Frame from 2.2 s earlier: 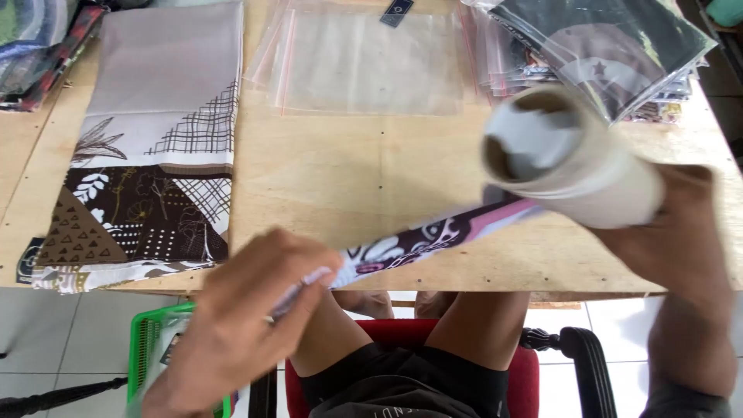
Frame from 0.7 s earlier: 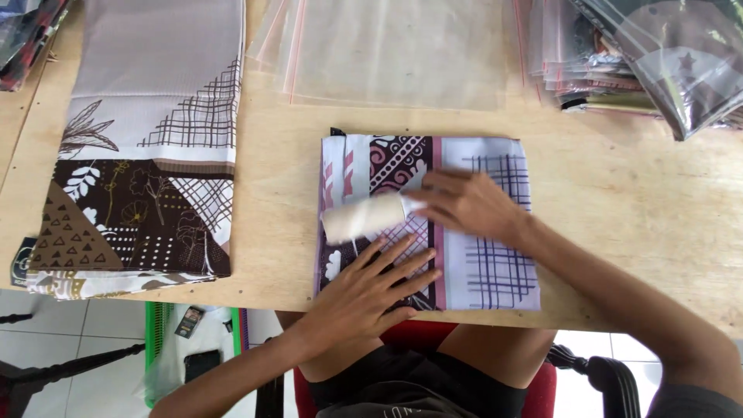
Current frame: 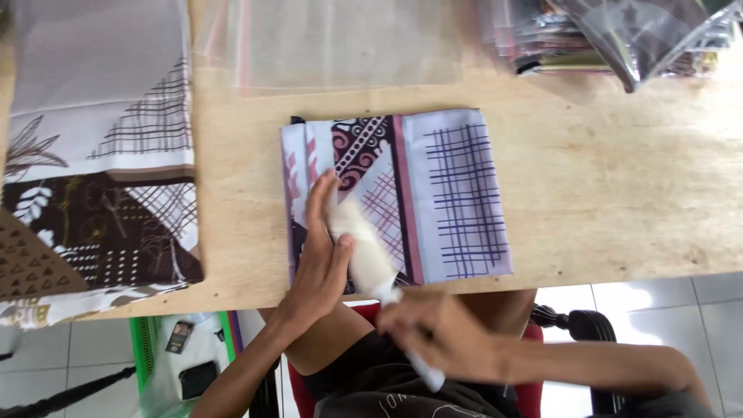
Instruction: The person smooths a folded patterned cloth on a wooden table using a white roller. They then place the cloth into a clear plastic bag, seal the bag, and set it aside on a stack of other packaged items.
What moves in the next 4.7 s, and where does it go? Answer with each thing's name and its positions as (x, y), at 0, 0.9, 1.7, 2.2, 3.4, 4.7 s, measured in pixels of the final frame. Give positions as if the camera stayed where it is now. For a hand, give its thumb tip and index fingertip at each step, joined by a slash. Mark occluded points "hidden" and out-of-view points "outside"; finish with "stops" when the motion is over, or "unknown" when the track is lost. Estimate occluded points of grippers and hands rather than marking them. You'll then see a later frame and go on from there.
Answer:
white lint roller: (371, 265) (481, 215) (466, 150) (501, 123) (499, 287) (414, 144)
left hand: (345, 235)/(327, 178) (495, 322)/(532, 274) (494, 309)/(525, 255) (478, 172)/(499, 147) (474, 165)/(499, 145) (386, 155)/(379, 116)
right hand: (391, 325)/(380, 333) (522, 231)/(512, 207) (500, 157)/(493, 137) (532, 137)/(528, 113) (543, 298)/(527, 269) (431, 194)/(420, 197)

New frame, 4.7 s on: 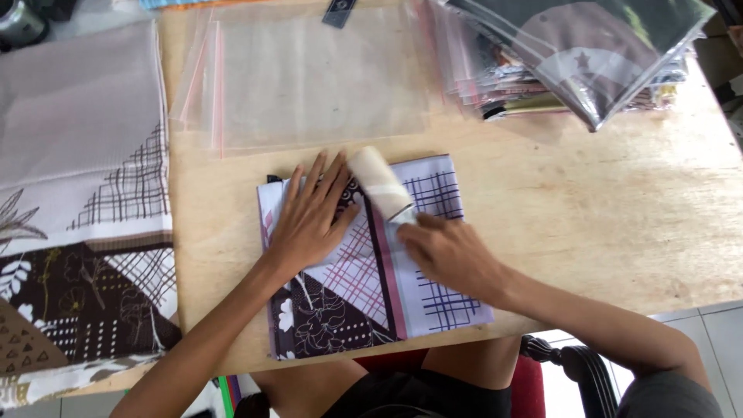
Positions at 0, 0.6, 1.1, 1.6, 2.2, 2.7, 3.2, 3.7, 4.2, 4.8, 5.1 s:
white lint roller: (388, 194) (424, 177) (483, 171) (435, 188) (423, 177) (448, 199) (427, 165) (452, 226) (453, 135) (478, 323) (470, 262)
left hand: (361, 208)/(353, 170) (362, 209)/(355, 160) (362, 212)/(355, 165) (368, 234)/(378, 206) (411, 329)/(434, 283) (473, 360)/(509, 304) (468, 367)/(502, 307) (468, 367)/(503, 309) (472, 351)/(505, 287) (442, 214)/(465, 196) (445, 216)/(466, 196)
right hand: (408, 243)/(397, 246) (439, 230)/(422, 235) (482, 220)/(476, 218) (451, 240)/(441, 238) (461, 207)/(454, 210) (488, 211)/(477, 193) (461, 170)/(456, 155) (488, 230)/(471, 209) (486, 154)/(482, 135) (518, 328)/(511, 315) (508, 273)/(498, 253)

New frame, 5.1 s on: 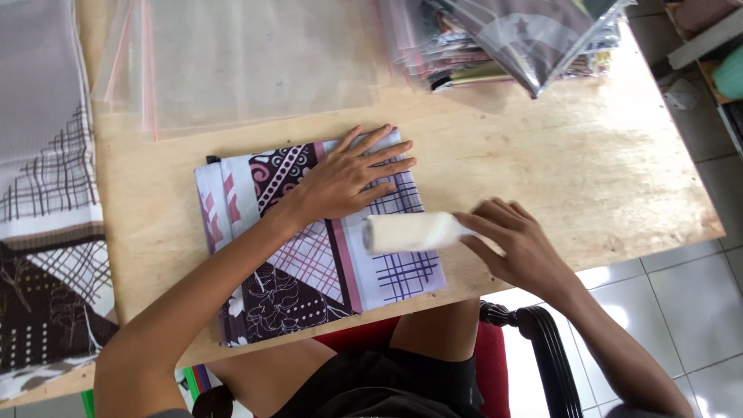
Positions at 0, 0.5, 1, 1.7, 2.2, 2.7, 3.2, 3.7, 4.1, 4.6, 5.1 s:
white lint roller: (424, 231) (454, 271) (393, 143) (398, 138) (369, 96) (336, 158) (428, 129) (270, 211) (248, 132) (296, 297) (437, 256)
left hand: (396, 187)/(416, 167) (395, 188)/(413, 160) (431, 325)/(456, 271) (431, 324)/(456, 271) (376, 239)/(379, 199) (279, 177)/(270, 173) (292, 193)/(286, 172) (351, 330)/(364, 277) (329, 315)/(334, 268) (284, 289)/(265, 231) (311, 282)/(289, 235)
right hand: (460, 239)/(450, 221) (495, 280)/(484, 253) (426, 147)/(418, 129) (427, 147)/(420, 127) (406, 163)/(391, 166) (358, 212)/(347, 215) (451, 182)/(444, 173) (308, 200)/(298, 191) (300, 157)/(282, 129) (307, 370)/(304, 389) (458, 317)/(434, 322)

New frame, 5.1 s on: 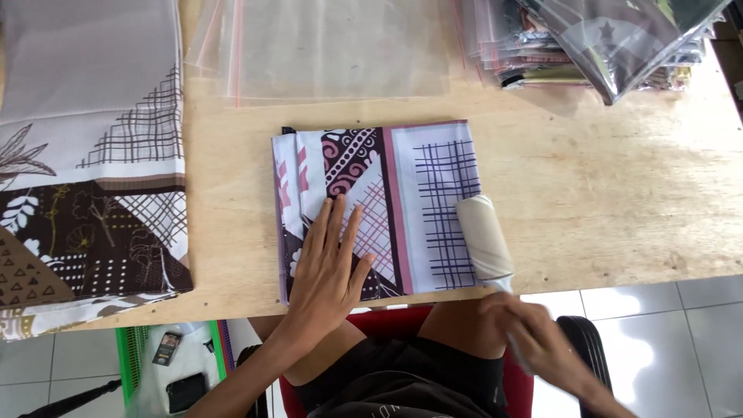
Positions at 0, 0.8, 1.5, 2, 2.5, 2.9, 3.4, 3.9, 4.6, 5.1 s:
white lint roller: (489, 250) (472, 100) (468, 113) (468, 108) (468, 121) (465, 119) (475, 120) (473, 152) (472, 115) (483, 253)
left hand: (372, 254)/(359, 206) (485, 312)/(513, 259) (485, 308)/(514, 256) (483, 309)/(513, 258) (482, 312)/(512, 258) (482, 313)/(513, 258) (481, 311)/(513, 260) (480, 312)/(512, 262) (491, 304)/(523, 247) (449, 181)/(472, 155)
right hand: (504, 312)/(479, 314) (498, 126)/(498, 112) (490, 139)/(490, 119) (497, 135)/(500, 115) (501, 147)/(503, 123) (495, 145)/(499, 123) (506, 144)/(509, 119) (506, 170)/(501, 147) (506, 138)/(502, 121) (521, 272)/(513, 244)

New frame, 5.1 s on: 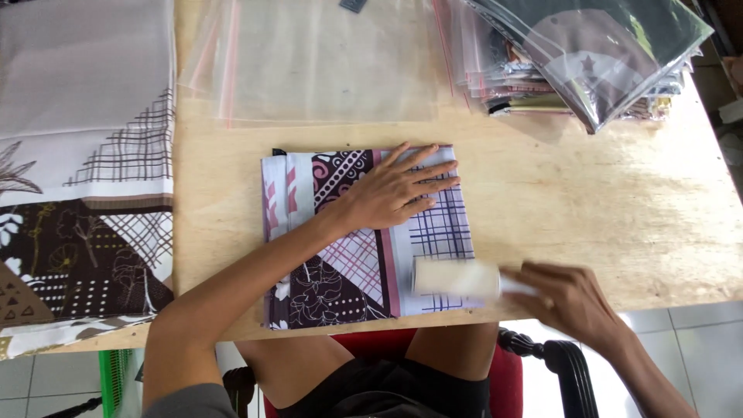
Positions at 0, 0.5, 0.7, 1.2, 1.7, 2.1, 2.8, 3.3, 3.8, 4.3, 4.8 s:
white lint roller: (469, 280) (467, 292) (476, 315) (313, 229) (291, 237) (385, 13) (414, 13) stops
folded purple patterned cloth: (367, 236) (367, 236) (367, 236) (367, 236) (367, 236) (367, 236) (374, 232) (370, 107) (381, 219) (374, 201) (371, 197)
left hand: (438, 205)/(461, 180) (437, 204)/(460, 179) (438, 205)/(459, 180) (381, 327)/(398, 279) (384, 327)/(393, 274) (380, 302)/(392, 252) (321, 177)/(307, 166) (302, 88)/(279, 51) (320, 294)/(330, 283) (323, 252)/(322, 242) (315, 185)/(312, 171)
right hand: (508, 297)/(500, 269) (504, 308)/(494, 281) (516, 326)/(502, 302) (359, 227)/(352, 213) (334, 227)/(320, 216) (407, 55)/(395, 36) (392, 166)/(385, 148) (452, 61)/(450, 42) (426, 290)/(420, 270) (404, 231)/(404, 225) (385, 195)/(393, 181)

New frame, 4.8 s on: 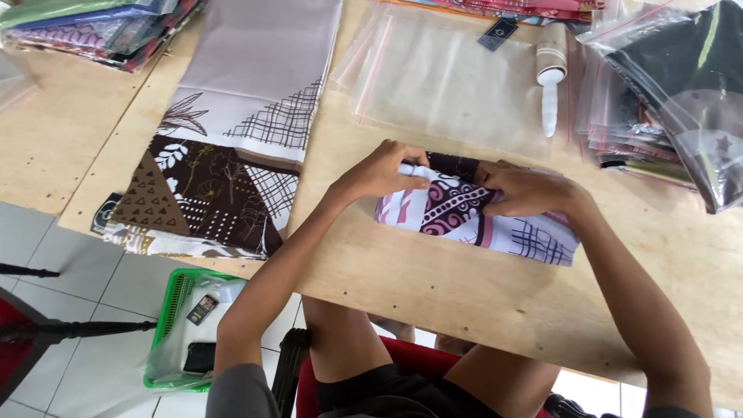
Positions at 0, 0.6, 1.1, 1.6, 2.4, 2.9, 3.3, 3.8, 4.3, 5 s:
folded purple patterned cloth: (474, 211) (474, 209) (474, 205) (477, 214) (477, 214) (481, 212) (475, 223) (477, 220) (479, 207) (567, 212)
clear plastic zip bag: (453, 81) (453, 81) (455, 78) (470, 64) (330, 174) (289, 201) (277, 189) (280, 188) (279, 182) (339, 212)
left hand: (427, 187)/(425, 175) (382, 109)/(365, 77) (382, 96)/(379, 89) (409, 113)/(411, 110) (375, 263)/(403, 259) (371, 277)/(364, 266) (324, 236)/(325, 237) (333, 269)/(334, 269) (342, 234)/(337, 232) (436, 220)/(424, 221)
right hand: (481, 215)/(488, 205) (473, 216)/(479, 209) (470, 215)/(470, 199) (467, 137)/(463, 111) (438, 172)/(414, 162) (465, 213)/(459, 195) (460, 267)/(445, 254) (460, 250)/(444, 245) (457, 188)/(465, 171) (589, 187)/(574, 191)

